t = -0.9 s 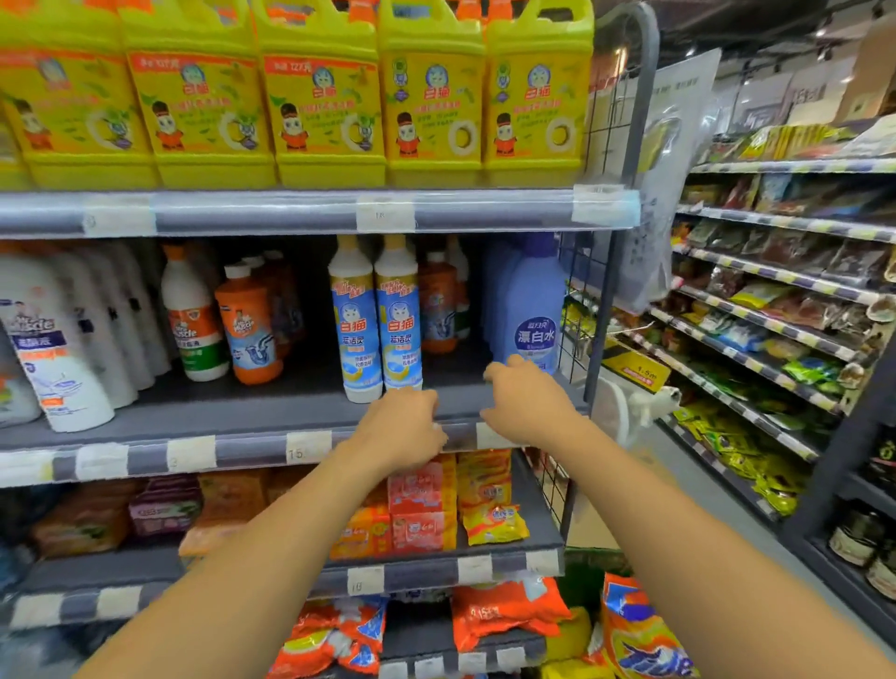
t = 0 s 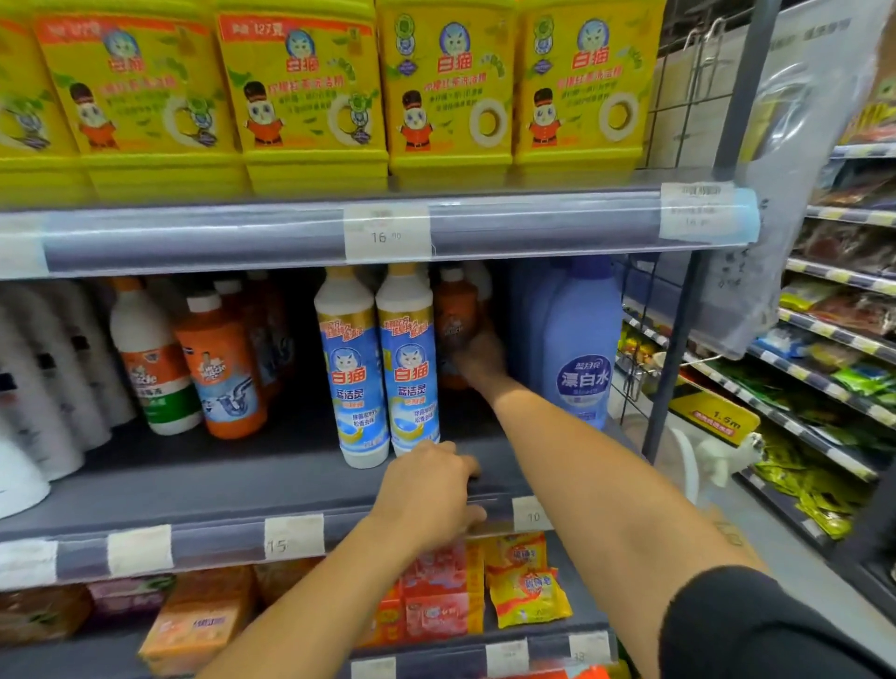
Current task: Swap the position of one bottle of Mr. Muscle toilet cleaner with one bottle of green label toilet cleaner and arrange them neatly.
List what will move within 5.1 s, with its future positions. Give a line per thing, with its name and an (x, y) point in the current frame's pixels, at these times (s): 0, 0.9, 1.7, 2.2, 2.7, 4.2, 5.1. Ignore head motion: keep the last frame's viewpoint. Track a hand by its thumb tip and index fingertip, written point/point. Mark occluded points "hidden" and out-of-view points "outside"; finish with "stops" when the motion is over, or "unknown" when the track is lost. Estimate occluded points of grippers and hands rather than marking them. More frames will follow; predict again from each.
orange Mr. Muscle bottle with white cap: (456, 329) (529, 399) (674, 461) (646, 426) (632, 420) (291, 553) (152, 398)
white bottle with orange cap and orange-green label: (480, 297) (480, 297) (480, 297) (477, 306) (482, 304) (123, 536) (36, 419)
left hand: (486, 501)/(476, 460) (485, 505)/(469, 464) (524, 390)/(483, 361) (489, 329)/(466, 324) (499, 329)/(471, 325) (213, 558)/(155, 538) (103, 450)/(61, 426)
right hand: (437, 349)/(459, 327) (492, 425)/(526, 388) (600, 467)/(645, 430) (582, 442)/(626, 414) (579, 432)/(617, 406) (243, 574)/(322, 506) (126, 421)/(192, 382)

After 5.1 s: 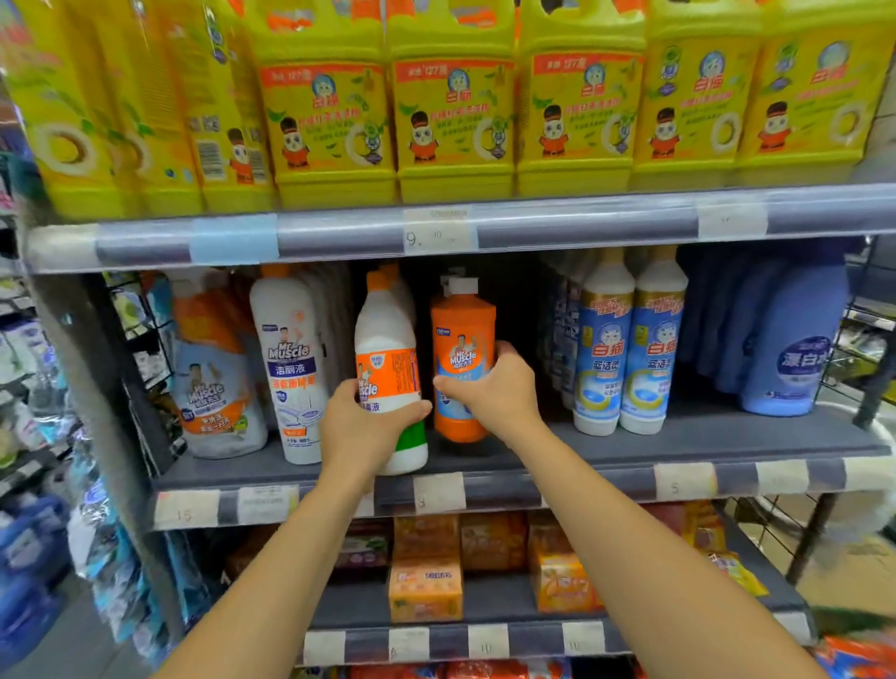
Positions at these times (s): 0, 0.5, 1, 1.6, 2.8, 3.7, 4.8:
white bottle with orange cap and orange-green label: (388, 374) (392, 368) (394, 359) (400, 356) (397, 358) (404, 361) (404, 361)
left hand: (428, 402)/(386, 383) (430, 399)/(385, 379) (433, 406)/(381, 373) (427, 422)/(391, 391) (426, 420)/(393, 393) (613, 410)/(584, 371) (744, 350)/(782, 350)
right hand: (433, 381)/(472, 353) (431, 398)/(466, 360) (440, 403)/(472, 364) (447, 418)/(478, 391) (442, 427)/(482, 394) (630, 398)/(633, 377) (775, 396)/(773, 369)

